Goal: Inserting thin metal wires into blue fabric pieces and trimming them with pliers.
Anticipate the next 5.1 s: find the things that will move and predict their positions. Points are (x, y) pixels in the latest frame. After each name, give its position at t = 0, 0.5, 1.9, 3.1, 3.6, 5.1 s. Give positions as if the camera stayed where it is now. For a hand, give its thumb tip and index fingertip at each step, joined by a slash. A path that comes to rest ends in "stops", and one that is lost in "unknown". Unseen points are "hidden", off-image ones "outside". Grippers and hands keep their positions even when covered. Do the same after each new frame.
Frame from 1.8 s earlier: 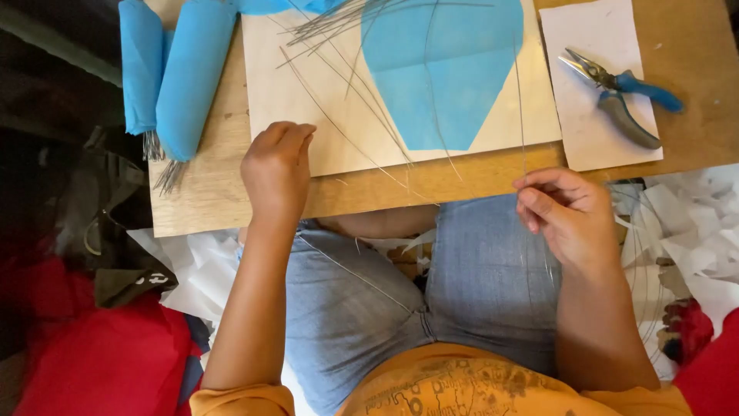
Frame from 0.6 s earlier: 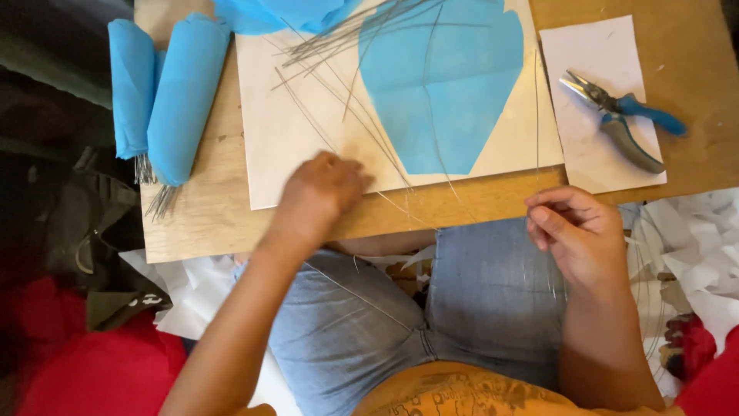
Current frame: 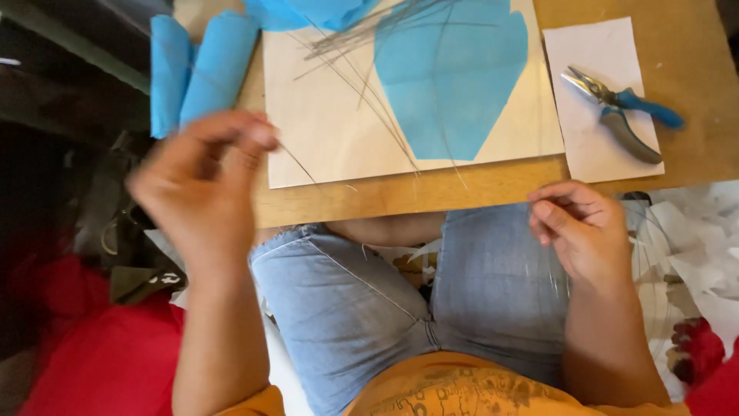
long thin metal wire: (542, 173) (458, 187) (523, 174) (544, 170) (538, 173) (531, 179)
short curved metal wire: (263, 129) (361, 144) (350, 101) stops
left hand: (273, 125)/(256, 118) (364, 142)/(362, 137) (328, 60)/(342, 44) (337, 14)/(338, 17) (361, 71)/(361, 68) (359, 25)/(359, 22)
right hand: (543, 207)/(537, 197) (445, 218)/(440, 212) (523, 206)/(519, 202) (541, 208)/(538, 201) (533, 210)/(531, 204) (530, 219)/(525, 214)

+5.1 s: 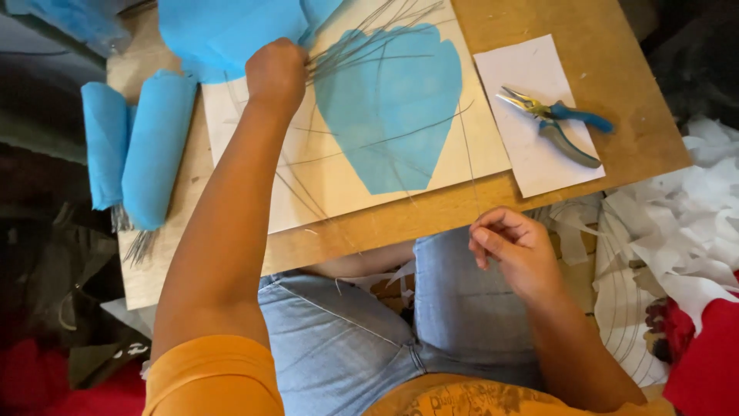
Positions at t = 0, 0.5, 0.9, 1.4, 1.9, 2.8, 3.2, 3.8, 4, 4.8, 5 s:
long thin metal wire: (476, 196) (481, 194) (479, 196) (477, 196) (476, 196) (469, 198) (472, 188) (437, 237) (431, 240) (420, 270) (414, 280)
short thin metal wire: hidden hidden hidden hidden hidden (328, 27) (349, 54) (375, 141) (385, 148) (326, 191) (314, 186)
left hand: (298, 68)/(297, 65) (280, 3)/(285, 8) outside (287, 8)/(288, 4) (294, 14)/(291, 10) (314, 35)/(322, 37) (328, 51)/(342, 54) (406, 198)/(410, 199) (396, 201)/(400, 203) (383, 238)/(385, 230) (357, 233)/(362, 228)
right hand: (482, 235)/(477, 230) (485, 231)/(482, 226) (482, 233)/(480, 228) (481, 233)/(478, 228) (479, 234)/(477, 228) (475, 236)/(470, 231) (476, 225)/(476, 218) (438, 251)/(442, 246) (431, 256)/(437, 251) (425, 280)/(425, 278) (424, 287)/(424, 287)

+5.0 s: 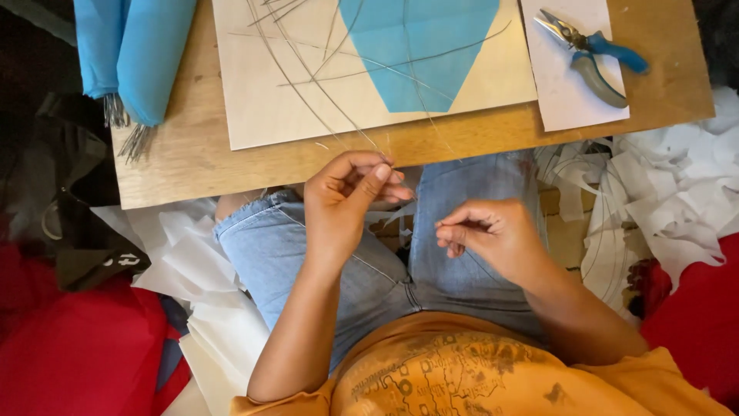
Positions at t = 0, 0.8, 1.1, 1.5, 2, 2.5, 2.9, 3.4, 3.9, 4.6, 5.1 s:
long thin metal wire: (436, 224) (428, 239) (431, 237) (430, 232) (426, 227) (417, 221) (419, 215) (416, 204) (416, 203) (421, 211) (421, 213)
left hand: (381, 167)/(387, 162) (391, 183)/(387, 174) (397, 184)/(391, 172) (398, 184)/(402, 170) (389, 176)/(399, 171) (388, 181)/(399, 173) (398, 189)/(411, 180) (403, 187)/(417, 180) (391, 165)/(400, 160) stops
right hand: (442, 232)/(442, 232) (440, 244)/(442, 244) (441, 249)/(443, 249) (445, 249)/(443, 242) (440, 251)/(435, 233) (434, 242)/(422, 226) (430, 166)/(417, 144) (406, 174)/(386, 156) (436, 216)/(433, 202) (433, 219)/(426, 218) (432, 222)/(419, 217)

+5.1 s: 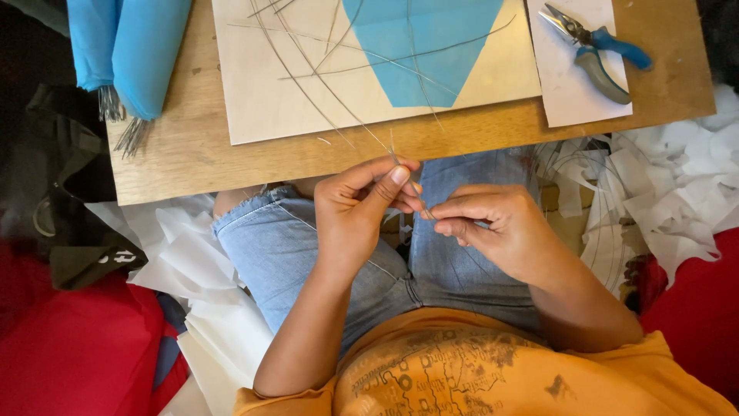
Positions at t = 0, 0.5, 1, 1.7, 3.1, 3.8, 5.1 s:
long thin metal wire: (428, 213) (427, 212) (426, 211) (423, 208) (441, 190) (437, 200) (438, 209)
short thin metal wire: (338, 101) (337, 100) (338, 100) (342, 102) (414, 110) (390, 107) (387, 120)
left hand: (403, 167)/(411, 161) (400, 167)/(412, 163) (402, 166)/(411, 163) (409, 166)/(412, 161) (450, 202)/(447, 196) (423, 160)/(421, 159) (424, 186)/(422, 178)
right hand: (438, 222)/(426, 217) (439, 224)/(423, 212) (436, 224)/(426, 217) (432, 219)/(425, 211) (432, 168)/(431, 157) (444, 209)/(440, 206) (451, 204)/(446, 196)

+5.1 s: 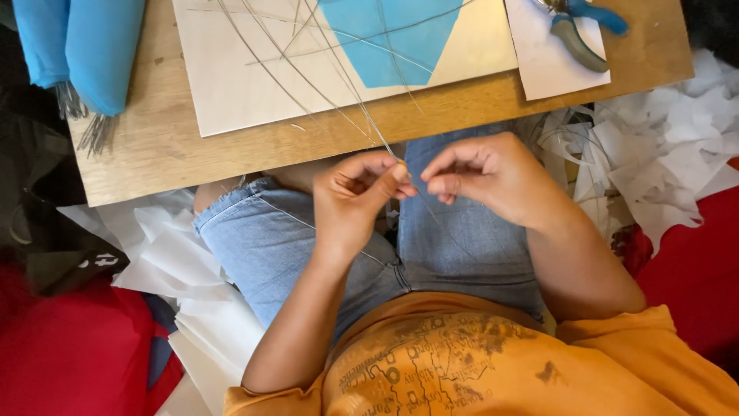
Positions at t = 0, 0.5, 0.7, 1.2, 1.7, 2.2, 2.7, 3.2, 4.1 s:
blue-handled pliers: (566, 14) (566, 14) (566, 14) (566, 14) (566, 14) (566, 14) (566, 14) (568, 28) (523, 228)
long thin metal wire: (418, 193) (409, 186) (409, 186) (409, 192) (426, 219) (436, 227) (446, 222) (515, 205) (517, 188)
short thin metal wire: (358, 102) (347, 94) (347, 94) (280, 96) hidden hidden hidden (346, 215) (336, 223)
left hand: (402, 170)/(399, 162) (390, 158)/(386, 154) (392, 158)/(387, 152) (365, 154)/(353, 150) (414, 267)/(402, 253) (413, 235)/(423, 236) (420, 236)/(433, 227) (431, 240)/(448, 242) (441, 222)/(458, 223)
right hand: (431, 187)/(425, 179) (416, 198)/(413, 186) (418, 195)/(413, 184) (421, 207)/(419, 198) (437, 226)/(427, 224) (450, 224)/(451, 228) (449, 214)/(468, 222) (562, 50)/(577, 35) (556, 267)/(532, 277)

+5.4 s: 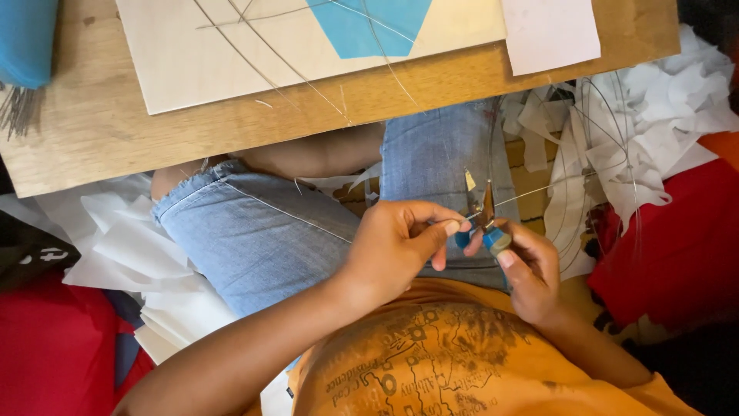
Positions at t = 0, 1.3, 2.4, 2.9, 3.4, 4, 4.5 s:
blue-handled pliers: (483, 222) (474, 236) (459, 218) (459, 212) (468, 225) (440, 246) (439, 259)
long thin metal wire: (520, 196) (519, 210) (474, 177) (484, 182) (484, 182) (483, 192) (475, 196)
short thin metal wire: hidden (290, 285) (304, 277) (248, 123) outside outside outside
left hand: (449, 225)/(463, 222) (448, 241)/(463, 238) (425, 212)/(437, 209) (411, 212)/(432, 196) (362, 57)/(364, 65) (449, 214)/(455, 217) (431, 205)/(436, 201)
right hand: (496, 253)/(472, 252) (480, 261)/(472, 261) (434, 241)/(436, 244) (432, 227)/(437, 217) (434, 237)/(438, 226) (412, 262)/(418, 236) (424, 272)/(429, 242)

